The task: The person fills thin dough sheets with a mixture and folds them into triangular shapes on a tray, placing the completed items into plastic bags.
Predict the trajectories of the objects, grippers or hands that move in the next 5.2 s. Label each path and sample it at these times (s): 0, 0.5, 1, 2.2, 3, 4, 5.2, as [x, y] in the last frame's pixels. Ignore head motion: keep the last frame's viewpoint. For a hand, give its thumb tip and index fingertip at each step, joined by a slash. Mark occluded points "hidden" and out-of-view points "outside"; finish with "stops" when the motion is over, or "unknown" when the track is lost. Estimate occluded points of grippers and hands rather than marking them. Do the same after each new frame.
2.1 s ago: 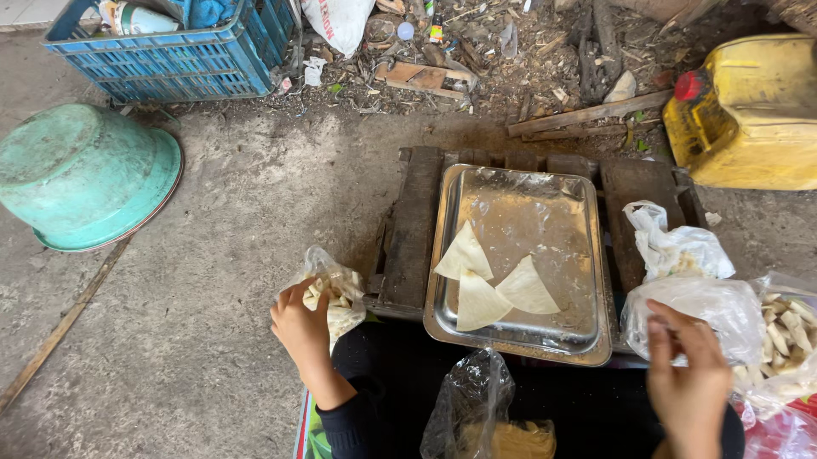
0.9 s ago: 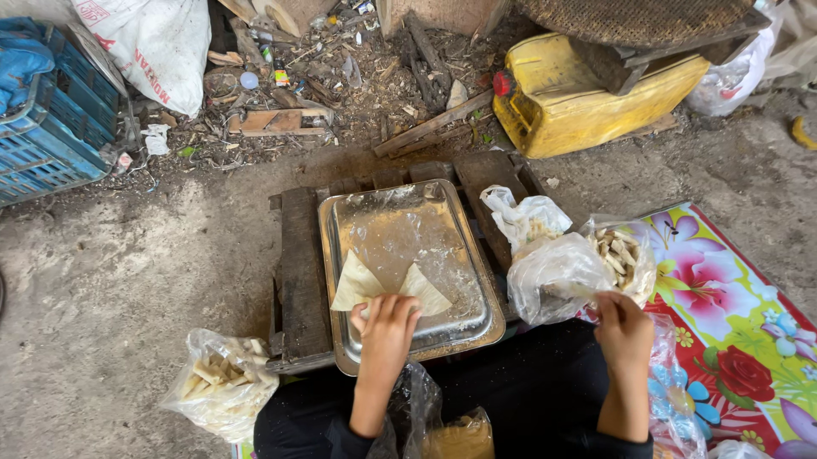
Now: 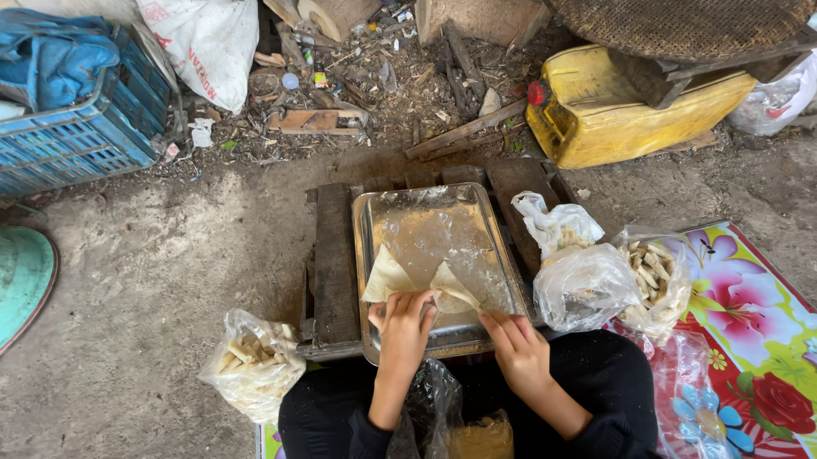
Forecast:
white plastic spoon: [465, 298] [609, 315] [580, 311] stops
triangular dough sheet: [451, 284] [455, 288] [454, 287] [445, 282] [444, 284] [439, 280] [444, 265]
left hand: [434, 309]/[432, 294] [438, 308]/[447, 297] [441, 299]/[441, 297] [442, 298]/[438, 297] [440, 293]/[438, 292] [438, 287]/[436, 278] [443, 285]/[434, 260]
right hand: [503, 331]/[487, 312] [642, 337]/[642, 338] [597, 334]/[600, 311] [444, 291]/[446, 288] [456, 295]/[452, 292] [444, 282]/[442, 271] [456, 263]/[445, 244]

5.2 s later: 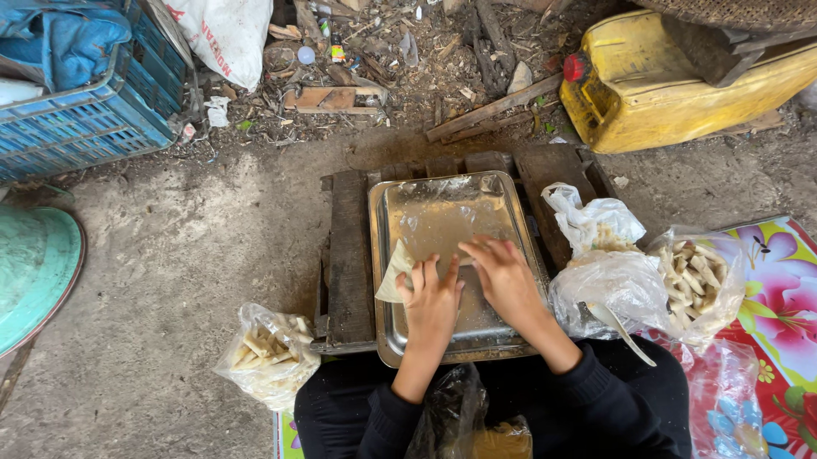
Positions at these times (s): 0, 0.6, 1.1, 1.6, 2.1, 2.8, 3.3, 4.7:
white plastic spoon: [617, 328] [617, 328] [617, 328] [607, 320] [605, 324] [608, 306] [624, 336] [613, 336]
triangular dough sheet: [463, 263] [468, 285] [458, 313] hidden hidden hidden hidden hidden
triangular dough sheet: hidden hidden [419, 313] [419, 313] [429, 314] [488, 301] [468, 313] [466, 315]
left hand: [462, 285]/[453, 259] [460, 304]/[459, 295] [445, 326]/[461, 325] [240, 363]/[205, 368] [431, 340]/[427, 320] [484, 329]/[486, 320] [454, 339]/[454, 332] [462, 341]/[460, 327]
right hand: [477, 264]/[465, 243] [496, 311]/[461, 295] [513, 313]/[478, 311] [648, 347]/[648, 334] [614, 342]/[630, 332] [622, 304]/[626, 303] [658, 349]/[645, 345] [649, 346]/[644, 340]

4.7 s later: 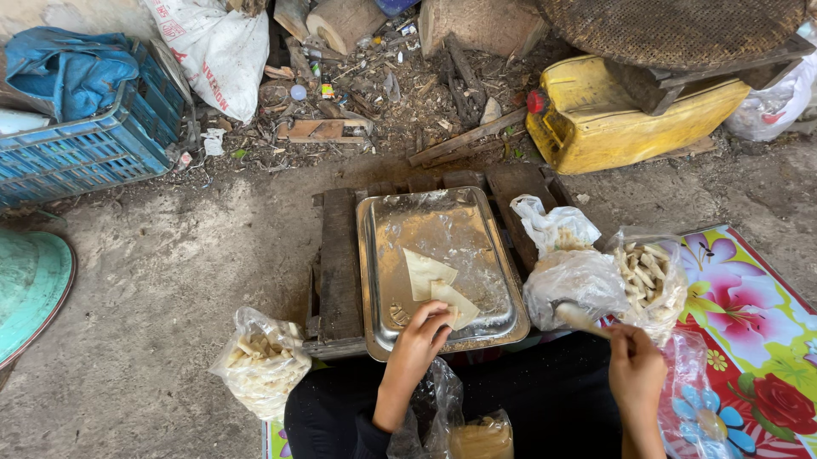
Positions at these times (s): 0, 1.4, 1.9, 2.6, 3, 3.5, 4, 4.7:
white plastic spoon: [585, 323] [566, 311] stops
triangular dough sheet: [454, 306] [446, 301] [448, 296] [447, 299] [446, 299] [448, 300] [448, 295] [442, 288]
left hand: [451, 329]/[449, 316] [446, 317]/[446, 309] [442, 314]/[441, 309] [446, 314]/[445, 300] [447, 311]/[443, 300] [446, 311]/[444, 299] [445, 302]/[442, 289] [445, 298]/[439, 283]
right hand: [617, 332]/[612, 328] [453, 309]/[458, 307] [457, 313]/[454, 306] [462, 307]/[453, 299] [461, 308]/[451, 298] [454, 304]/[450, 293] [462, 296]/[452, 289] [458, 290]/[448, 280]

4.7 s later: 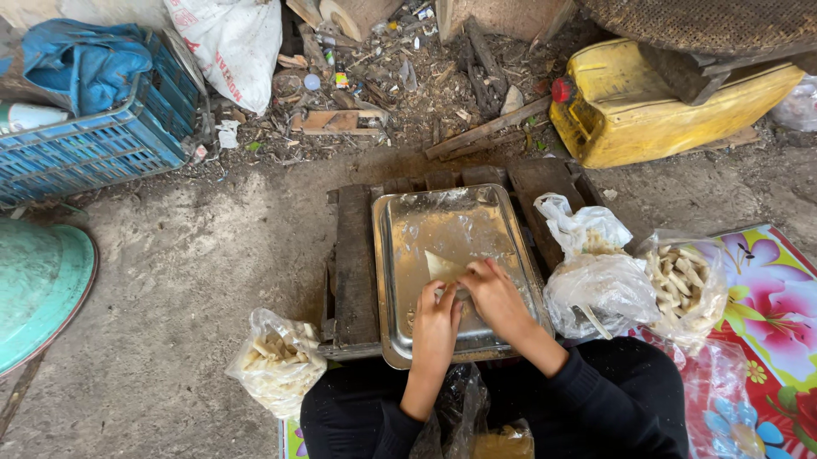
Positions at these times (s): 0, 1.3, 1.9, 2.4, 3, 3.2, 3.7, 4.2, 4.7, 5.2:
white plastic spoon: [591, 317] [591, 317] [591, 317] [591, 317] [624, 323] [626, 282] [622, 315] [610, 329] [498, 314] [555, 320]
triangular dough sheet: [457, 291] [440, 290] [415, 307] [281, 331] hidden hidden hidden hidden hidden hidden
triangular dough sheet: [442, 266] [442, 266] [442, 266] [442, 266] [457, 284] [476, 304] stops
left hand: [460, 302]/[454, 285] [431, 299]/[434, 292] [400, 312]/[410, 310] [294, 330]/[281, 322] [454, 311]/[452, 306] [461, 323]/[462, 317] [456, 330]/[454, 324] [455, 331]/[452, 324] [457, 332]/[453, 327] [464, 329]/[462, 301]
right hand: [474, 293]/[463, 282] [473, 300]/[471, 288] [498, 325]/[470, 320] [647, 324]/[660, 327] [615, 313]/[623, 308] [652, 288]/[653, 284] [649, 306]/[643, 303] [659, 349]/[650, 343] [539, 325]/[535, 317] [604, 341]/[603, 337]

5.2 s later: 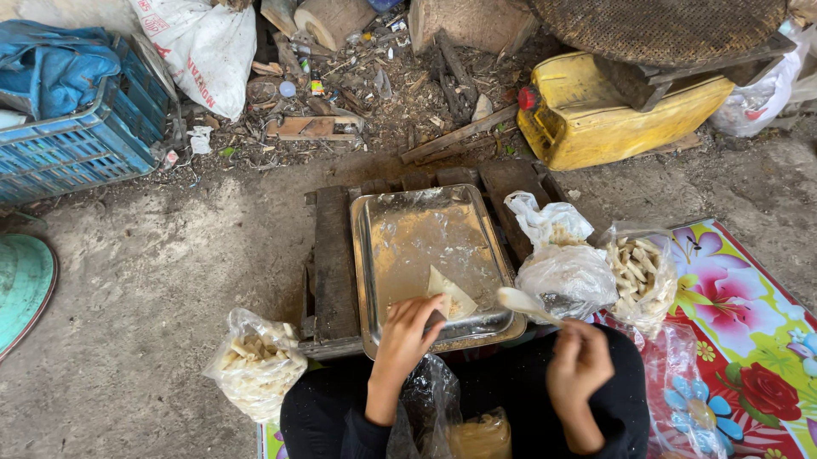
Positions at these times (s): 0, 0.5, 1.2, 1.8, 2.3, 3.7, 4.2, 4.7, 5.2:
white plastic spoon: [527, 307] [572, 301] [559, 305] stops
triangular dough sheet: [449, 296] [449, 295] [445, 299] [437, 296] [440, 291] [440, 291] [440, 286] stops
left hand: [443, 322]/[440, 295] [444, 322]/[442, 313] [441, 327]/[439, 316] [436, 311]/[430, 310] [437, 308]/[435, 295] [439, 308]/[436, 302] [439, 306]/[437, 295] [438, 305]/[437, 290] [436, 303]/[431, 286]
right hand: [572, 327]/[571, 323] [578, 312]/[575, 305] [461, 342]/[462, 314] [445, 309]/[448, 304] [448, 304]/[447, 299] [451, 306]/[448, 297] [458, 300]/[447, 289] [446, 297]/[443, 288] [449, 289]/[441, 280]

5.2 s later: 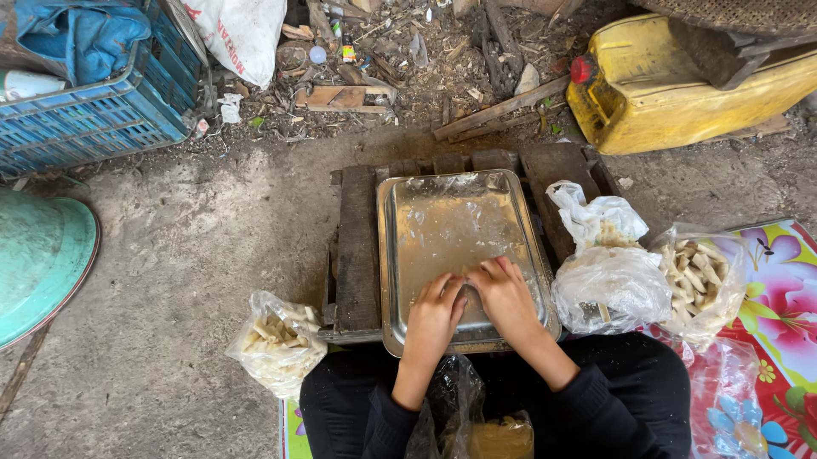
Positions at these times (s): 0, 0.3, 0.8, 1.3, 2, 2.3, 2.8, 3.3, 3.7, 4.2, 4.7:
triangular dough sheet: [465, 280] [463, 277] [467, 263] [485, 278] [266, 327] hidden hidden hidden hidden hidden hidden
clear plastic bag of dough sheets: [472, 416] [472, 416] [472, 416] [472, 416] [472, 416] [472, 416] [468, 435] [467, 450] [461, 458] outside outside
left hand: [464, 298]/[459, 280] [464, 299]/[460, 278] [458, 279]/[459, 263] [465, 293]/[466, 282] [272, 327]/[260, 326] [274, 337]/[286, 340] [445, 457]/[449, 453] [461, 446]/[472, 434] outside/[463, 449] outside/[484, 446] outside/[478, 458]
right hand: [478, 284]/[470, 274] [474, 283]/[469, 272] [494, 263]/[490, 250] [504, 303]/[471, 278] [543, 284]/[531, 270] [550, 284]/[534, 269] [514, 309]/[499, 296] [514, 316]/[499, 300] [514, 315]/[501, 296] [507, 319]/[495, 303] [509, 319]/[496, 304]

